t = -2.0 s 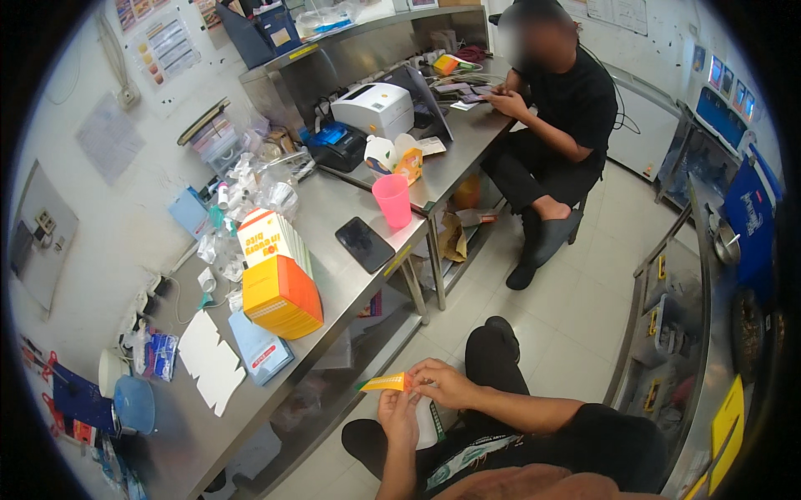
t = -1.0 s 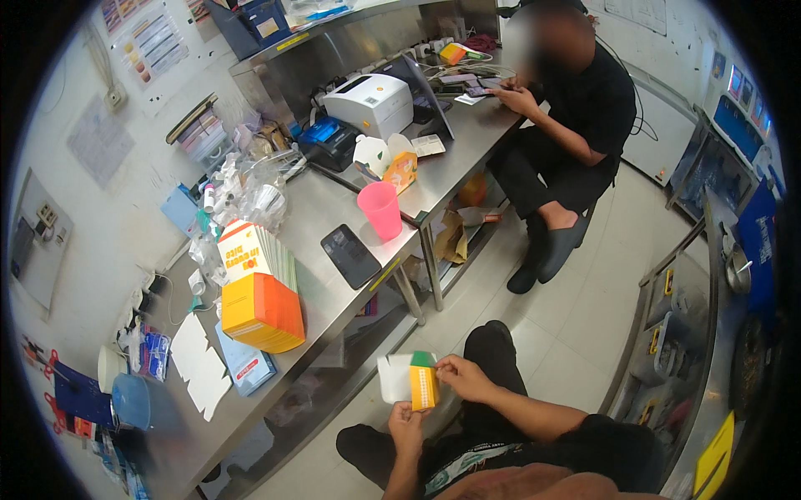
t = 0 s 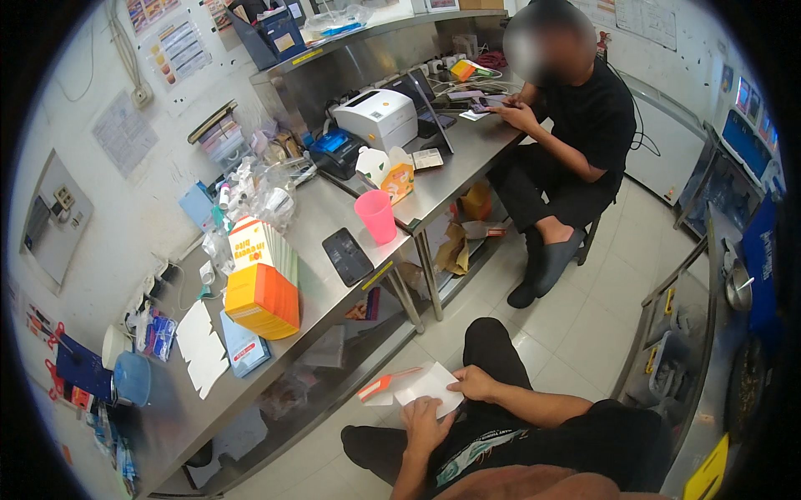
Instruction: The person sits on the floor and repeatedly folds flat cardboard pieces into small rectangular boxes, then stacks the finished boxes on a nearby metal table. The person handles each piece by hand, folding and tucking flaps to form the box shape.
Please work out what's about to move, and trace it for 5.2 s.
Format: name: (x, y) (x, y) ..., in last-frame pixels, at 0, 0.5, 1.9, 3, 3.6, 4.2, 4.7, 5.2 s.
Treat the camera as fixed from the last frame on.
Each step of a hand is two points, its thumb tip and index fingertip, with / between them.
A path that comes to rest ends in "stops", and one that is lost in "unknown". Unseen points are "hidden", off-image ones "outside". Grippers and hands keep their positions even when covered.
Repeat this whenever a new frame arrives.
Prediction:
printed yellow, orange and green cardboard box: (414, 389) (395, 412) (332, 386) (330, 402) (348, 432) (376, 426) (392, 407) (380, 397)
left hand: (448, 411)/(441, 404) (429, 400)/(428, 402) (365, 403)/(363, 399) (365, 408)/(365, 405) (381, 430)/(377, 425) (407, 424)/(400, 416) (403, 413)/(394, 400) (412, 409)/(403, 393)
right hand: (448, 388)/(447, 387) (440, 389)/(436, 382) (374, 395)/(372, 398) (374, 407)/(372, 406) (390, 428)/(391, 426) (411, 429)/(411, 417) (426, 366)/(434, 339) (403, 407)/(403, 387)

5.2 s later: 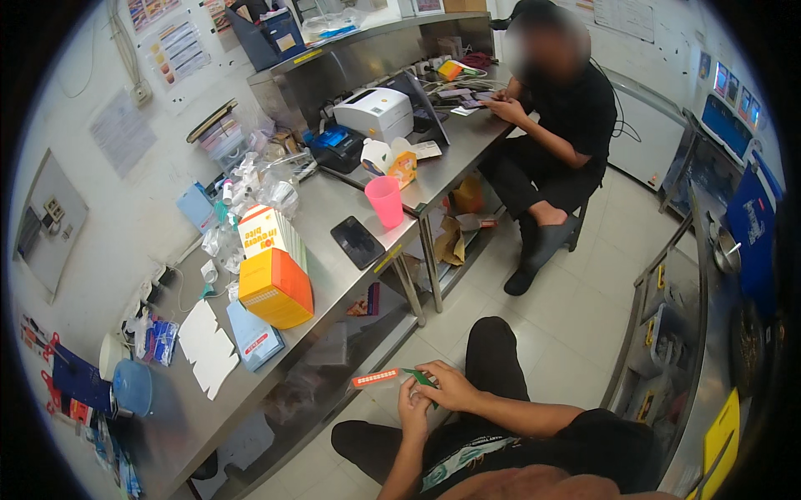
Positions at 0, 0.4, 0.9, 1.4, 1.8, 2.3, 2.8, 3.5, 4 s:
printed yellow, orange and green cardboard box: (396, 381) (388, 418) (401, 401) (392, 394) (404, 384) (408, 361) (389, 378) (385, 375) (387, 361)
left hand: (429, 391)/(417, 376) (403, 404)/(405, 397) (425, 394)/(416, 387) (414, 397)/(402, 390) (421, 381)/(411, 370) (421, 363)/(421, 360) (405, 372)/(400, 366) (416, 366)/(413, 360) (409, 344)/(411, 341)
right hand: (420, 389)/(418, 370) (427, 417)/(414, 398) (432, 386)/(431, 381) (448, 374)/(444, 341) (528, 212)/(561, 199) (430, 365)/(431, 352) (421, 379)/(423, 363) (418, 352)/(417, 351) (419, 331)/(416, 329)

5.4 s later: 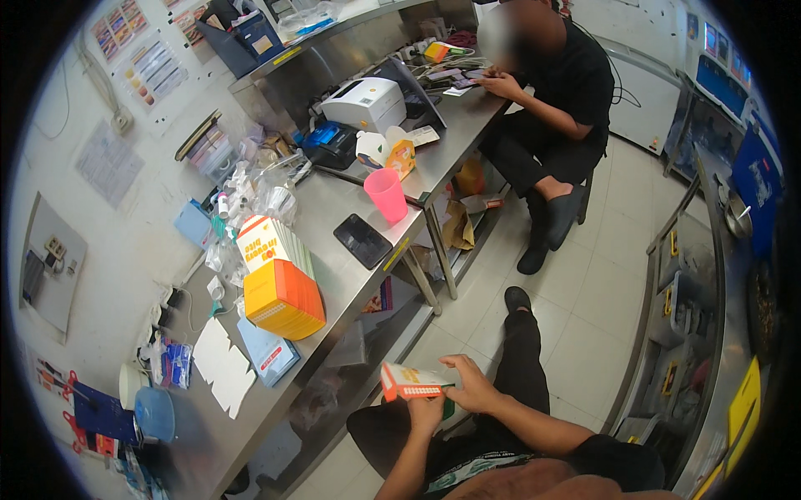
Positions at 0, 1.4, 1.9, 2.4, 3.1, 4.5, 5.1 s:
printed yellow, orange and green cardboard box: (417, 384) (430, 361) (420, 370) (422, 371) (420, 344) (438, 346) (451, 375)
left hand: (441, 391)/(435, 383) (405, 336)/(405, 334) (409, 343)/(408, 340) (401, 337)/(403, 337) (404, 325)/(405, 323) (371, 329)/(387, 320) (419, 336)/(422, 340)
right hand: (440, 390)/(442, 363) (434, 338)/(425, 328) (420, 345)/(415, 336) (412, 333)/(409, 327) (416, 317)/(413, 314) (448, 303)/(448, 283) (439, 327)/(437, 335)

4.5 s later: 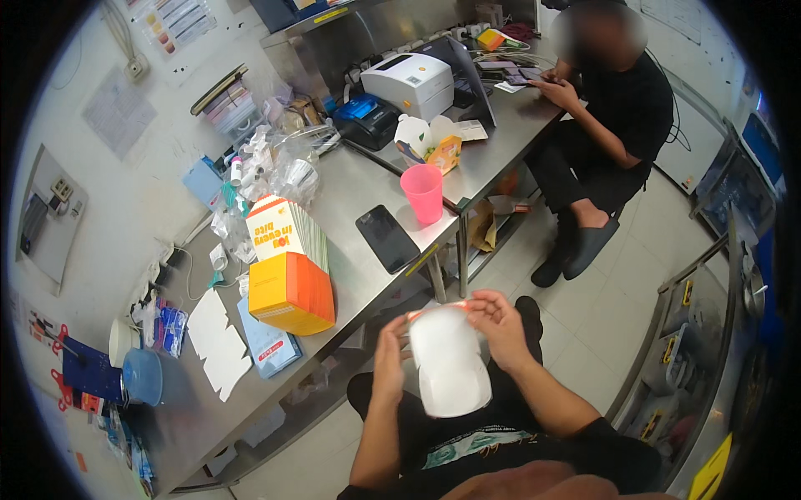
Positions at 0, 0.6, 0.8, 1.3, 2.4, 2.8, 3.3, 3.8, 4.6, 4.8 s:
printed yellow, orange and green cardboard box: (448, 360) (453, 389) (451, 389) (458, 398) (450, 381) (465, 390) (452, 347) (393, 351) (268, 243) (274, 248)
left hand: (382, 331)/(399, 321) (429, 343)/(431, 346) (425, 346)/(433, 346) (442, 374)/(447, 367) (451, 391)/(453, 389) (459, 390)/(464, 384) (465, 375)/(440, 346) (405, 364)/(371, 340) (260, 240)/(261, 244) (267, 243)/(266, 245)
right hand: (468, 318)/(471, 295) (451, 338)/(447, 343) (448, 341)/(444, 352) (458, 360)/(458, 370) (478, 398)/(466, 373) (489, 398)/(478, 386) (476, 332)/(464, 330) (425, 339)/(411, 318) (274, 239)/(288, 221) (284, 245)/(297, 229)

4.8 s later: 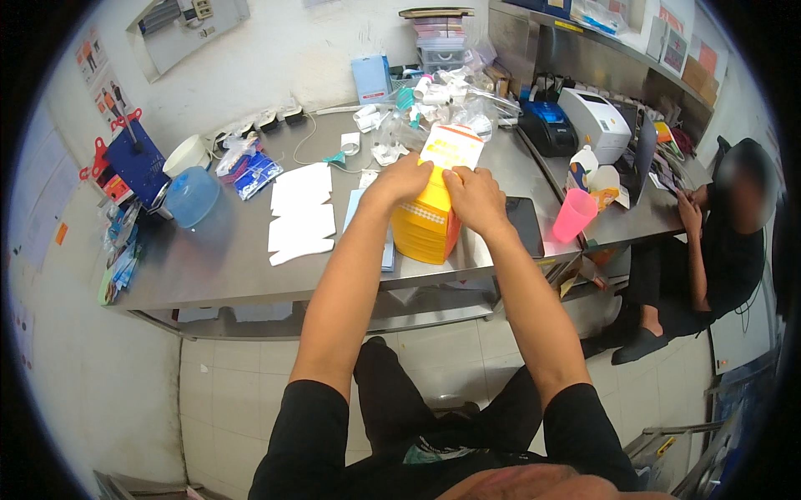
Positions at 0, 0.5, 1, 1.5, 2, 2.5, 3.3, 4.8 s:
printed yellow, orange and green cardboard box: (302, 212) (302, 212) (302, 212) (299, 211) (248, 211) (405, 363) (479, 411) (527, 409)
left hand: (433, 164)/(421, 164) (426, 169)/(425, 178) (428, 167)/(428, 177) (314, 257)/(309, 229) (214, 260)/(213, 253) (307, 366)/(319, 355) (398, 390)/(410, 384) (489, 431)/(490, 419)
right hand: (449, 175)/(459, 172) (444, 165)/(464, 149) (469, 167)/(462, 160) (464, 268)/(477, 235) (468, 268)/(480, 238) (494, 335)/(466, 326) (524, 426)/(514, 418) (523, 441)/(523, 430)

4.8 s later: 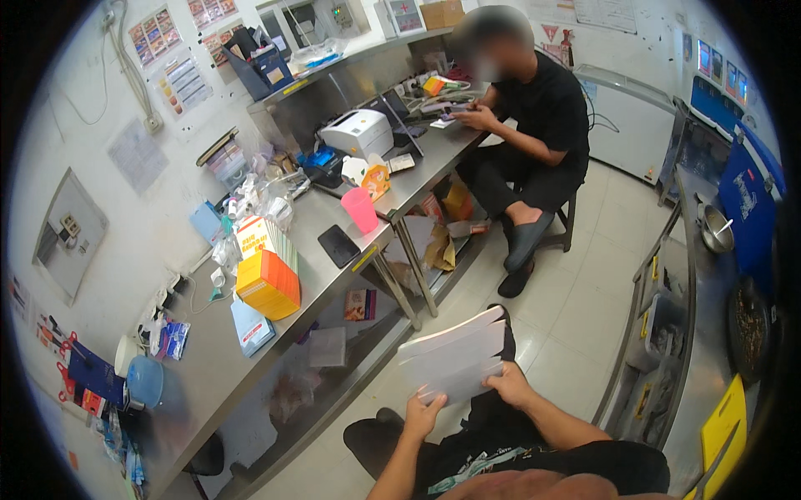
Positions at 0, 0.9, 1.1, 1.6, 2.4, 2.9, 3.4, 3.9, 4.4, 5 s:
printed yellow, orange and green cardboard box: (453, 357) (460, 346) (457, 313) (429, 304) (415, 325) (418, 342) (402, 358) (410, 363) (403, 368) (421, 383)
left hand: (446, 397)/(442, 388) (458, 379)/(456, 374) (457, 362)/(456, 355) (430, 357)/(435, 350) (409, 367)/(395, 345) (431, 390)/(423, 368) (350, 367)/(372, 349) (388, 362)/(383, 348) (377, 369)/(379, 354) (393, 377)/(394, 361)
right hand: (484, 381)/(476, 375) (495, 360)/(489, 353) (497, 344)/(494, 329) (473, 333)/(467, 329) (434, 399)/(437, 376) (468, 382)/(451, 370) (470, 384)/(457, 385) (434, 334)/(423, 318) (427, 337)/(420, 336) (417, 359)/(425, 356)

